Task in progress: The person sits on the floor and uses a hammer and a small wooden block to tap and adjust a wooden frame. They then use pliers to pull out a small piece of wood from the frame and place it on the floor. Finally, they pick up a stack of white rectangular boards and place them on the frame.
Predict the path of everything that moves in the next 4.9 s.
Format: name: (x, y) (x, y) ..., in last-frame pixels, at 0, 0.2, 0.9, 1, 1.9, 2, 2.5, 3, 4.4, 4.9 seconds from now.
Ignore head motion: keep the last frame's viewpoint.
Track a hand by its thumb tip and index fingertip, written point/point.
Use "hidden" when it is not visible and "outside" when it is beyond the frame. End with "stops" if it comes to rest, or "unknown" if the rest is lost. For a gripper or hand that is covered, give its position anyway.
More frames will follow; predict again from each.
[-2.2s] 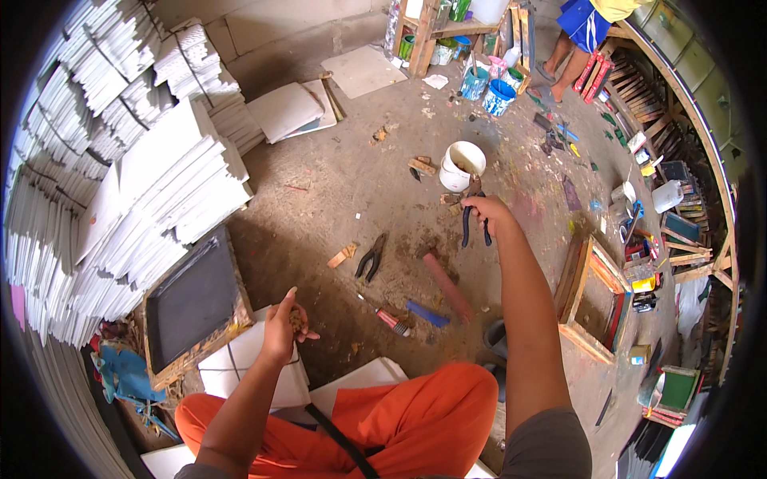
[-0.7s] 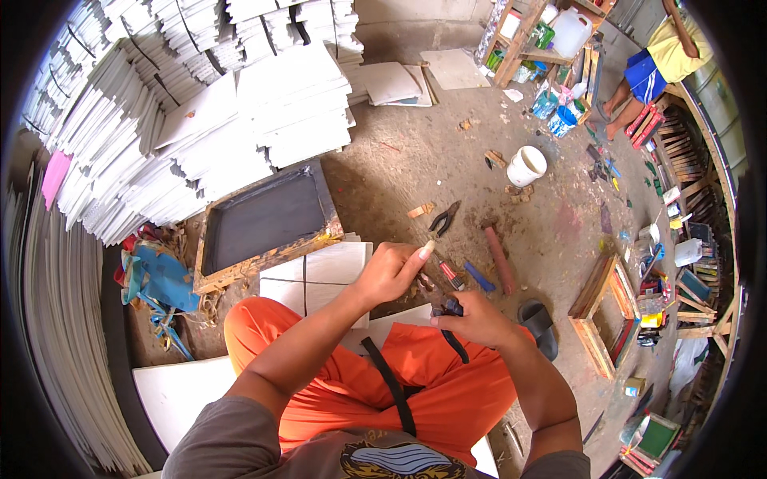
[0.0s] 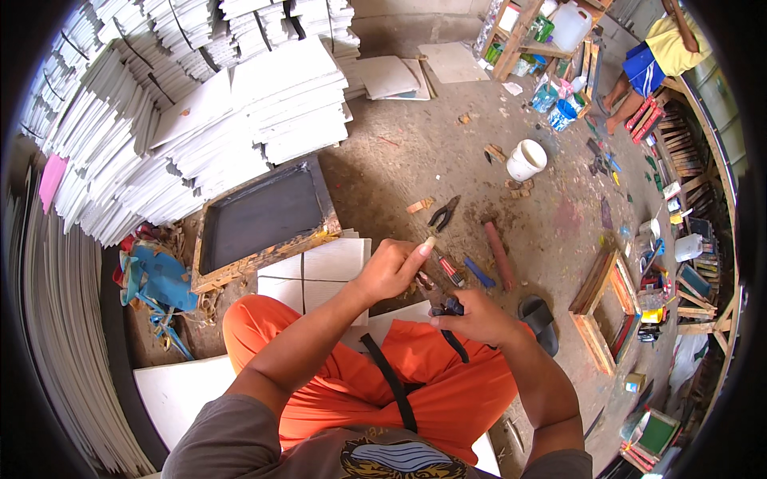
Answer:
blue-handled pliers: (446, 308) (447, 308) (448, 308) (448, 307) (504, 307) (475, 309) (446, 304) (451, 305) (545, 197) (526, 182)
left hand: (429, 244)/(413, 266) (430, 245)/(414, 267) (430, 252)/(415, 272) (426, 252)/(413, 272) (405, 214)/(411, 252) (408, 217)/(412, 256) (429, 238)/(419, 266) (430, 253)/(414, 274) (388, 226)/(386, 255) (386, 207)/(396, 241)
right hand: (433, 321)/(441, 318) (433, 322)/(440, 318) (440, 324)/(450, 317) (444, 322)/(456, 315) (491, 314)/(495, 316) (469, 316)/(469, 319) (436, 312)/(445, 314) (445, 323)/(454, 316) (533, 194)/(539, 198) (520, 179)/(520, 187)

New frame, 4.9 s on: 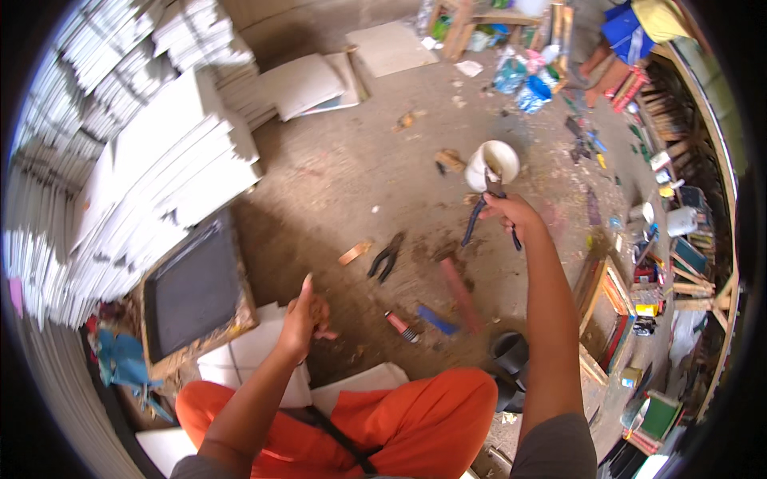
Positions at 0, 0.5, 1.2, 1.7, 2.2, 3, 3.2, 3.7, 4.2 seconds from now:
blue-handled pliers: (494, 201) (354, 405) (331, 421) (449, 380) (492, 204) (421, 310) (362, 388) (339, 408) (344, 403)
small wooden block: hidden (312, 351) (307, 361) (299, 337) (311, 318) (321, 325) (322, 343) (313, 372) (321, 361)
left hand: (305, 278)/(324, 314) (280, 310)/(329, 348) (276, 335)/(323, 360) (266, 300)/(307, 336) (282, 288)/(317, 320) (283, 289)/(331, 325) (279, 310)/(334, 341) (260, 357)/(331, 366) (298, 343)/(339, 360)
right hand: (486, 199)/(486, 206) (343, 417)/(345, 404) (316, 430)/(325, 422) (432, 382)/(440, 376) (480, 196)/(486, 203) (411, 303)/(402, 306) (357, 386)/(352, 387) (334, 409)/(332, 410) (329, 412)/(337, 401)

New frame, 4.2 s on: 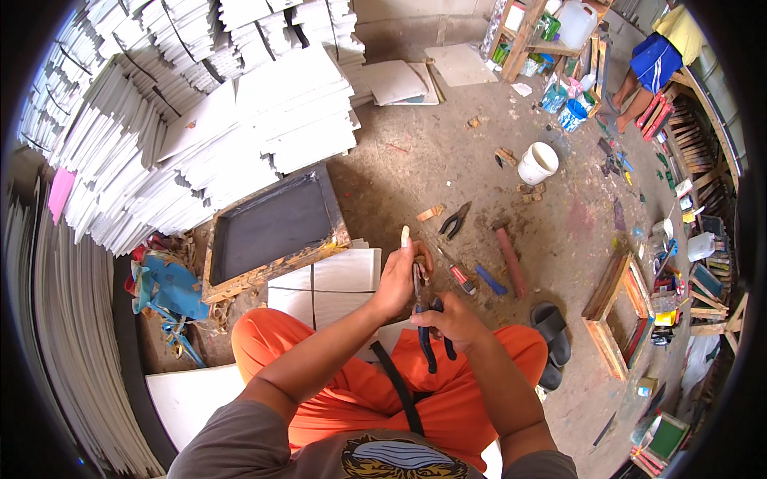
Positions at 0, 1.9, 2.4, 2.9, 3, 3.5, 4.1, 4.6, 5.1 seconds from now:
blue-handled pliers: (425, 311) (439, 324) (439, 322) (446, 324) (442, 322) (449, 315) (441, 315) (432, 324) (423, 330)
small wooden block: (418, 261) hidden hidden hidden hidden hidden (426, 282) (425, 282) (415, 286)
left hand: (407, 237)/(429, 267) (427, 276)/(443, 281) (422, 274)/(440, 281) (432, 287)/(445, 276) (428, 282)/(442, 279) (435, 277)/(455, 265) (421, 257)/(440, 273) (415, 286)/(440, 275) (413, 291)/(421, 285)
right hand: (413, 317)/(417, 312) (425, 332)/(426, 326) (424, 336)/(425, 330) (440, 334)/(433, 329) (435, 335)/(429, 328) (438, 321)/(436, 313) (426, 333)/(429, 326) (419, 341)/(419, 331) (407, 347)/(408, 339)

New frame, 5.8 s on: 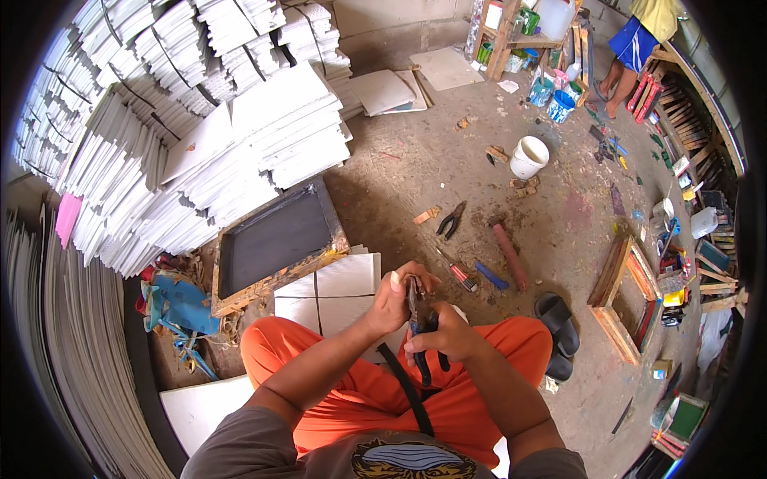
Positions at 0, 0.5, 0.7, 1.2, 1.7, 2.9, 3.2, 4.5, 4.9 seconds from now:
blue-handled pliers: (421, 325) (431, 337) (433, 331) (434, 323) (432, 321) (439, 314) (444, 308) (426, 305) (426, 307)
left hand: (395, 281)/(427, 287) (416, 301)/(429, 298) (412, 299)/(427, 296) (407, 282)/(432, 293) (408, 276)/(427, 284) (429, 282)/(438, 297) (426, 273)/(432, 284) (411, 262)/(423, 265) (416, 272)/(410, 297)
right hand: (409, 345)/(410, 336) (421, 360)/(422, 351) (422, 354)/(424, 346) (423, 344)/(424, 338) (423, 339)/(421, 330) (442, 332)/(446, 317) (447, 329)/(451, 316) (429, 322)/(436, 312) (436, 316)/(439, 304)

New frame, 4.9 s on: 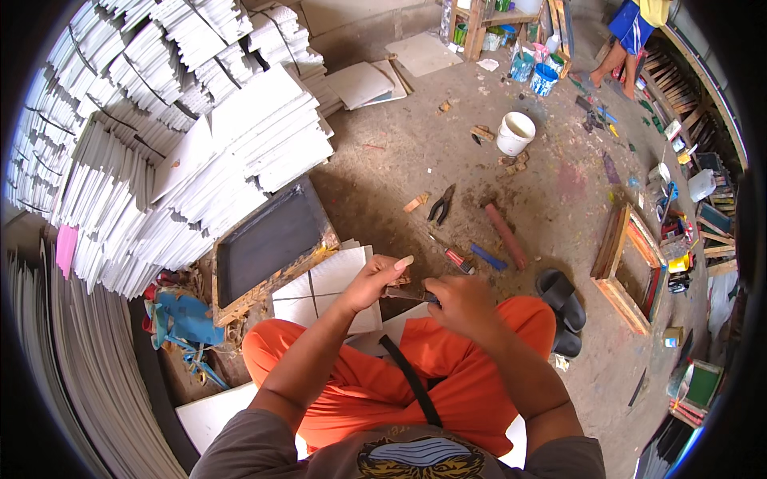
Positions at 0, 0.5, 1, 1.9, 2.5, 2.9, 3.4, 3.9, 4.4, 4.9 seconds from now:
blue-handled pliers: (421, 296) (432, 300) (430, 306) (447, 309) (518, 187) (522, 151) (518, 200) (515, 246) (507, 236) (499, 232)
small wooden block: (399, 280) hidden hidden (406, 275) (403, 263) (413, 265) (455, 234) (514, 170) stops
flat orange-tan wood strip: (416, 202) (416, 202) (416, 202) (416, 202) (416, 202) (416, 202) (416, 202) (436, 190) (455, 177) (494, 173)
left hand: (405, 261)/(402, 287) (421, 270)/(428, 288) (427, 285)/(421, 305) (406, 265)/(405, 283) (411, 258)/(406, 270) (426, 267)/(416, 277) (470, 233)/(457, 236) (437, 200)/(425, 194) (448, 189)/(439, 184) (468, 205)/(461, 203)
right hand: (432, 304)/(433, 291) (431, 317)/(437, 302) (436, 328)/(444, 311) (452, 332)/(457, 316) (502, 182)/(507, 188) (519, 139)/(515, 150) (517, 190)/(515, 201) (511, 239)/(510, 250) (503, 232)/(501, 240) (499, 226)/(497, 235)

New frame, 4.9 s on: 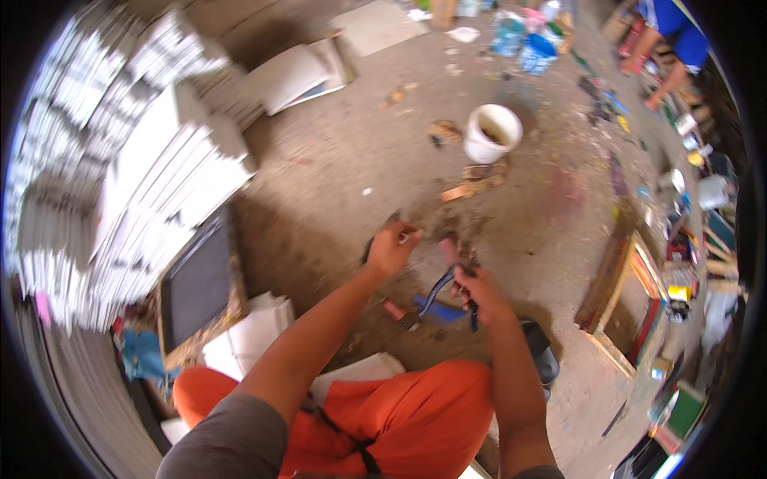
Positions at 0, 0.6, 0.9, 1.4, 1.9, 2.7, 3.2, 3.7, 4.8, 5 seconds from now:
blue-handled pliers: (459, 274) (306, 335) (273, 326) (275, 308) (286, 312) (273, 304) (279, 284) (463, 183) (501, 150) (489, 158)
left hand: (423, 234)/(414, 228) (244, 316)/(229, 294) (254, 313)/(244, 292) (251, 294)/(249, 282) (273, 314)/(268, 278) (276, 305)/(257, 287) (274, 306)/(259, 290) (267, 303)/(240, 289) (264, 306)/(237, 296) (264, 308)/(237, 299)
right hand: (458, 268)/(456, 277) (297, 330)/(301, 339) (263, 315)/(270, 330) (263, 296)/(276, 311) (270, 308)/(285, 308) (284, 333)/(288, 289) (291, 309)/(296, 294) (446, 170)/(459, 182) (510, 137)/(502, 143) (495, 155)/(488, 165)

